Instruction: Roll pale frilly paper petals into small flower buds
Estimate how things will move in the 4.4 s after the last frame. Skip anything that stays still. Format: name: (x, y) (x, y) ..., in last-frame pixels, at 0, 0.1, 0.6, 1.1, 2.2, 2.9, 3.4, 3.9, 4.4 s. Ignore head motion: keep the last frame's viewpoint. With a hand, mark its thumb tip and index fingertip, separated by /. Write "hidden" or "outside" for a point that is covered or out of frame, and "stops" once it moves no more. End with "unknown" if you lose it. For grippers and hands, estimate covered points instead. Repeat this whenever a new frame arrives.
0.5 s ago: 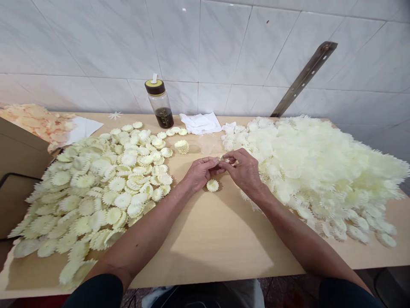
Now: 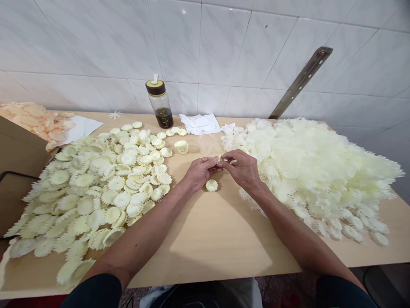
right hand: (220, 162)/(221, 159) (220, 161)/(221, 159) (222, 158)/(219, 158) (220, 160)/(220, 158) (224, 156)/(223, 160) (223, 162)/(218, 164) (224, 162)/(220, 163) (227, 155)/(227, 160) (226, 161)/(225, 160)

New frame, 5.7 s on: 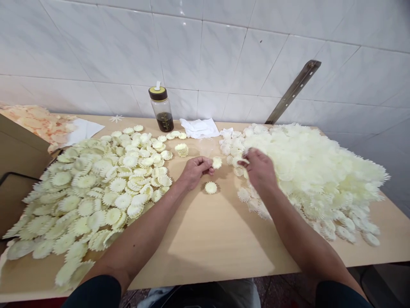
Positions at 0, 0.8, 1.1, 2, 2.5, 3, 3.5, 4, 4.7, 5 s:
thin pale frilly petal: (244, 155) (237, 154) (250, 146) hidden hidden hidden hidden hidden hidden hidden
right hand: (246, 149)/(245, 156) (240, 156)/(236, 155) (255, 146)/(252, 144) (222, 167)/(221, 166) (226, 164)/(224, 168) (226, 163)/(224, 165) (225, 165)/(222, 167) (228, 162)/(228, 166) (245, 154)/(243, 156) (240, 155)/(240, 155)

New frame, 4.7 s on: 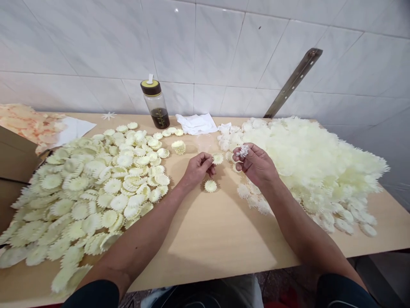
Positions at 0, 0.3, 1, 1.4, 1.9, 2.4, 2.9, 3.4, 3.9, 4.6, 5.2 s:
stack of pale yellow frilly petals: (218, 159) (216, 158) (215, 157) (213, 155) (217, 159) (218, 163) (218, 163) (219, 163) (225, 166) (219, 162) (222, 162)
right hand: (244, 149)/(242, 152) (239, 151)/(239, 151) (252, 148)/(246, 143) (233, 164)/(220, 157) (234, 157)/(229, 155) (221, 162)/(219, 159) (222, 161)/(219, 163) (224, 157)/(224, 161) (259, 139)/(258, 145) (247, 151)/(244, 147) (231, 159)/(226, 158)

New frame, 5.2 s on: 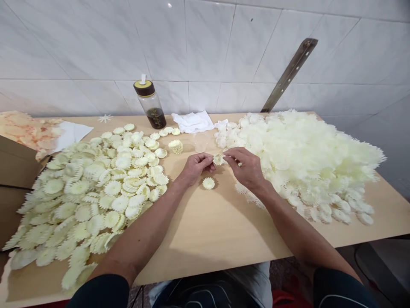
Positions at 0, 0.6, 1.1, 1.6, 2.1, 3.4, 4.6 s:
right hand: (227, 156)/(223, 155) (217, 159)/(215, 160) (220, 157)/(218, 160) (220, 159)/(219, 163) (253, 136)/(250, 143) (218, 160)/(216, 158) (250, 138)/(247, 144)

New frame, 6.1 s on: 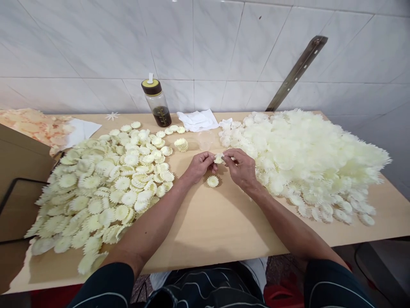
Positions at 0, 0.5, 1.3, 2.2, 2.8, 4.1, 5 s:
right hand: (225, 156)/(222, 158) (269, 131)/(265, 138) (266, 137)/(265, 133) (223, 159)/(219, 156) (226, 157)/(222, 159) (228, 154)/(227, 158) (258, 141)/(257, 137)

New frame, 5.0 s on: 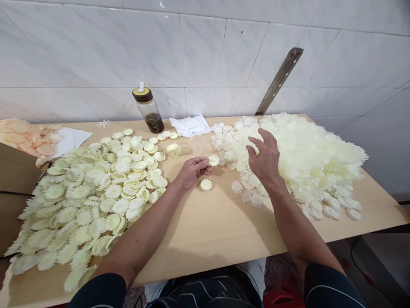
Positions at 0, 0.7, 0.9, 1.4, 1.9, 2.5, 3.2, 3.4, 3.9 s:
right hand: (247, 144)/(246, 140) (216, 163)/(214, 161) (215, 162)/(214, 163) (217, 160)/(216, 163) (243, 146)/(240, 149) (246, 146)/(245, 145) (215, 163)/(213, 163) (216, 161)/(214, 164) (222, 156)/(221, 158)

